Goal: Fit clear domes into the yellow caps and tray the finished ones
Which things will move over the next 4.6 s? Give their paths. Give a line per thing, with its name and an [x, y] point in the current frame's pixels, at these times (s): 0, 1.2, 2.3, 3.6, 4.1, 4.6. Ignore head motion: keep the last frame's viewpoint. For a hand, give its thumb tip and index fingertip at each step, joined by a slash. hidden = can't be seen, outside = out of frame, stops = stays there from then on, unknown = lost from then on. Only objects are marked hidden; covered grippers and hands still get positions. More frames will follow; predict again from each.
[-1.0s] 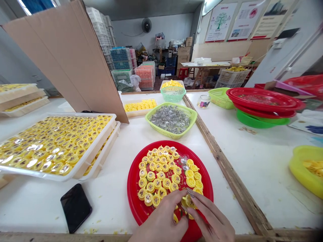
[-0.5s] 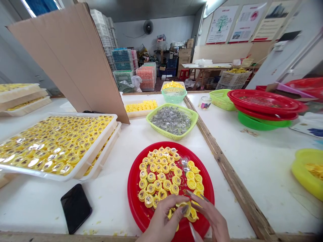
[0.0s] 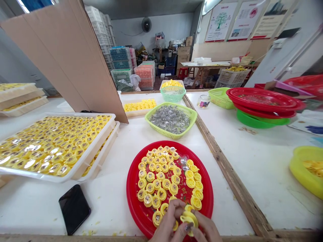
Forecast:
yellow plastic cap: [188, 221] [174, 225] stops
yellow plastic cap: [189, 210] [189, 210] [188, 207] [184, 198] [183, 197] [185, 215]
clear plastic dome: [189, 226] [174, 225] stops
clear plastic dome: [184, 161] hidden [186, 167] [185, 194] [183, 194] [185, 214]
left hand: [189, 223]/[189, 208] [185, 191]/[186, 187] [190, 215]/[191, 204] [182, 197]/[186, 188] [180, 196]/[179, 181] [185, 212]/[187, 199]

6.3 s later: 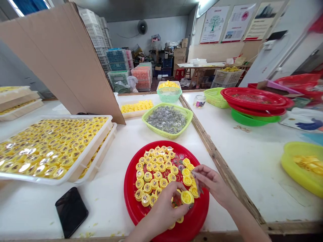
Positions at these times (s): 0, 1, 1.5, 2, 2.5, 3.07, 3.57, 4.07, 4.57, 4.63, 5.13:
yellow plastic cap: [187, 198] [178, 196] [178, 198] [180, 204] [182, 196] [181, 211] [193, 221] [191, 213] [185, 212] stops
clear plastic dome: [193, 173] [181, 192] [182, 197] [181, 203] [183, 196] [181, 210] [193, 221] [189, 217] [186, 214] stops
left hand: [188, 205]/[187, 193] [182, 201]/[182, 192] [187, 207]/[183, 194] [188, 213]/[186, 197] [181, 212]/[185, 186] [189, 220]/[185, 197] [196, 237]/[193, 197] [192, 214]/[196, 213] [189, 206]/[189, 205] [186, 200]/[187, 198] [188, 185]/[187, 175]
right hand: [194, 173]/[194, 173] [186, 195]/[180, 190] [186, 201]/[177, 188] [188, 204]/[185, 194] [186, 202]/[188, 187] [191, 223]/[190, 196] [191, 222]/[190, 221] [183, 164]/[179, 163] [177, 160]/[174, 164] [177, 160]/[174, 163] [207, 177]/[204, 177]

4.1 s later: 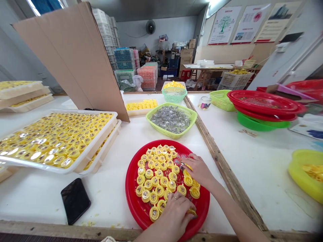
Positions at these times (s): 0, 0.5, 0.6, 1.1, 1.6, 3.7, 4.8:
yellow plastic cap: hidden hidden hidden [188, 181] [190, 183] [192, 198] [182, 193]
clear plastic dome: hidden hidden hidden [207, 177] [203, 187] [193, 198] [182, 193]
left hand: [192, 214]/[196, 213] [189, 205]/[189, 205] [186, 199]/[188, 198] [189, 185]/[188, 176] [190, 189]/[190, 178] [191, 198]/[195, 196] [181, 181]/[183, 180]
right hand: [185, 164]/[181, 163] [179, 160]/[176, 163] [180, 160]/[176, 162] [209, 179]/[206, 178] [209, 191]/[201, 185] [200, 199]/[204, 188] [181, 160]/[181, 161]

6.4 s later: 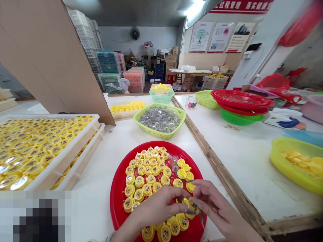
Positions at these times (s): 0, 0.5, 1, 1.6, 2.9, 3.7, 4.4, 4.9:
yellow plastic cap: [191, 207] [186, 200] [177, 180] [180, 182] [177, 180] [181, 186] [184, 190] [189, 200]
clear plastic dome: [191, 200] [187, 197] [181, 179] [181, 181] [179, 179] [183, 186] [185, 190] [190, 200]
left hand: [191, 209]/[194, 205] [192, 220]/[196, 204] [182, 186]/[187, 181] [177, 190]/[184, 176] [176, 188]/[180, 172] [183, 194]/[190, 178] [183, 206]/[192, 185] [188, 204]/[188, 182]
right hand: [199, 199]/[189, 186] [193, 194]/[183, 179] [187, 201]/[184, 180] [179, 190]/[182, 177] [179, 188]/[185, 179] [192, 196]/[184, 184] [191, 197]/[185, 188] [201, 211]/[195, 192]

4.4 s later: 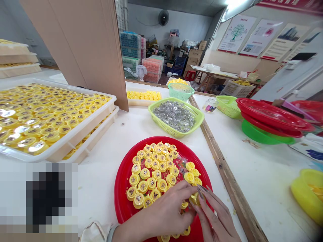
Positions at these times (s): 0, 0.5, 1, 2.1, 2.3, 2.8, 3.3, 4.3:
yellow plastic cap: [195, 198] [199, 209] [204, 227] [190, 215] stops
clear plastic dome: [196, 197] [199, 209] [204, 227] [191, 215] stops
clear plastic dome: hidden hidden hidden hidden hidden hidden [183, 164] [207, 180]
left hand: [191, 213]/[206, 195] [199, 214]/[201, 190] [204, 227]/[206, 217] [193, 207]/[191, 192] [188, 215]/[186, 196] [188, 219]/[189, 202] [185, 194]/[186, 192] [189, 181]/[189, 174]
right hand: [201, 207]/[200, 197] [213, 226]/[206, 202] [223, 206]/[210, 203] [181, 170]/[175, 160] [178, 171]/[173, 159] [184, 167]/[180, 162] [186, 165]/[184, 169] [214, 184]/[212, 185]

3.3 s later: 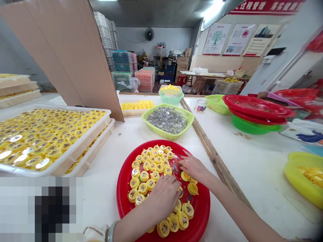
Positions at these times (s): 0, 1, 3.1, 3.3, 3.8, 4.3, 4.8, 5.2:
yellow plastic cap: [185, 176] [185, 176] [184, 195] [173, 202] [173, 202] [173, 202] hidden hidden
clear plastic dome: [179, 165] [198, 174] [185, 194] [173, 202] [173, 202] [173, 202] hidden hidden
clear plastic dome: hidden hidden hidden hidden hidden hidden [200, 166] [206, 183]
left hand: [180, 191]/[182, 190] [185, 179]/[185, 173] [184, 194]/[186, 184] [172, 173]/[167, 160] [159, 163]/[156, 153] [159, 163]/[157, 153] [194, 194]/[187, 185] [200, 194]/[191, 183]
right hand: [181, 164]/[180, 169] [203, 177]/[203, 179] unknown

